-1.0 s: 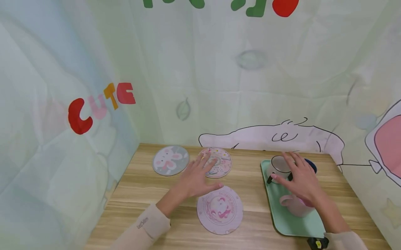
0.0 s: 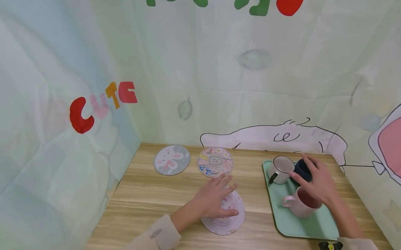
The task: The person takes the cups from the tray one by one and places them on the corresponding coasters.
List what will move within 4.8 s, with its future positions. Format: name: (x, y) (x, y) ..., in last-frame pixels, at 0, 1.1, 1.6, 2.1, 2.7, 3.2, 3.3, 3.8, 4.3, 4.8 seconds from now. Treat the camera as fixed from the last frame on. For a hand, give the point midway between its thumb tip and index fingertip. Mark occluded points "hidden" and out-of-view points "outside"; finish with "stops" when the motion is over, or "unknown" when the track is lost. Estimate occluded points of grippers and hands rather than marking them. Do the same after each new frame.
left hand: (230, 196) (235, 212) (236, 214) (236, 215) (237, 215) (237, 215) (237, 216) (237, 215) (235, 215) (233, 213)
right hand: (287, 162) (311, 171) (312, 176) (310, 178) (310, 184) stops

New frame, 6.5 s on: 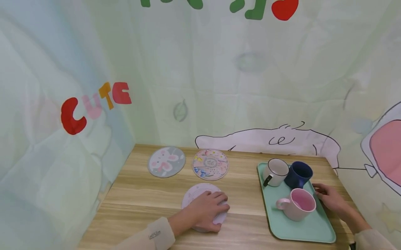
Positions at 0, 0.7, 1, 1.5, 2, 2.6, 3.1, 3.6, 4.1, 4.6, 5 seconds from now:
pale pink round coaster: (204, 207) (199, 207) (198, 206) (195, 205) (192, 204) (188, 203) (186, 202) (183, 201) stops
left hand: (218, 215) (212, 215) (211, 215) (209, 214) (206, 213) (202, 212) (199, 210) (197, 208) stops

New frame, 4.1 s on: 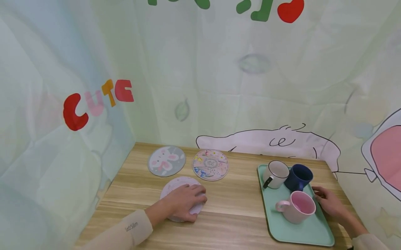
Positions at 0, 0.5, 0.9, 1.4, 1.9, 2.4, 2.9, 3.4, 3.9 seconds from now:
left hand: (195, 206) (195, 206) (194, 208) (194, 207) (205, 197) (214, 191) (223, 188) (230, 191) (238, 183)

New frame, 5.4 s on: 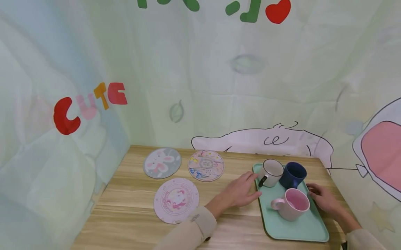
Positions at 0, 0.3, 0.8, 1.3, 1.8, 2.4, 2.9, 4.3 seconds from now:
left hand: (252, 182) (253, 178) (257, 178) stops

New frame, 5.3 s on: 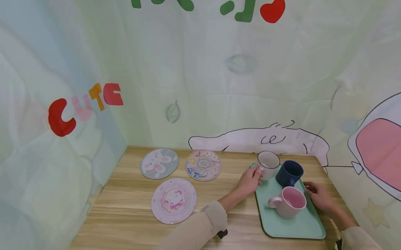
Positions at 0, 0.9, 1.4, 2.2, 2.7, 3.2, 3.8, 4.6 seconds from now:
white mug with black rim and handle: (268, 165) (259, 164) (251, 163) (240, 163) (234, 163) (226, 163) (219, 161) (209, 161)
left hand: (254, 171) (246, 170) (237, 169) (228, 169) (222, 169) (214, 168) (207, 166) (198, 165)

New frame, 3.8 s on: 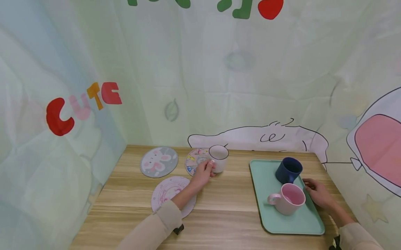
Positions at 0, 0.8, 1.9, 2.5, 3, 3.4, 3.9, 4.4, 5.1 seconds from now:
white mug with black rim and handle: (218, 159) (209, 159) (196, 155) (189, 153) (183, 152) (179, 152) (171, 151) (163, 149) (155, 151)
left hand: (206, 164) (197, 163) (185, 160) (178, 159) (172, 157) (167, 157) (160, 157) (151, 155) (145, 156)

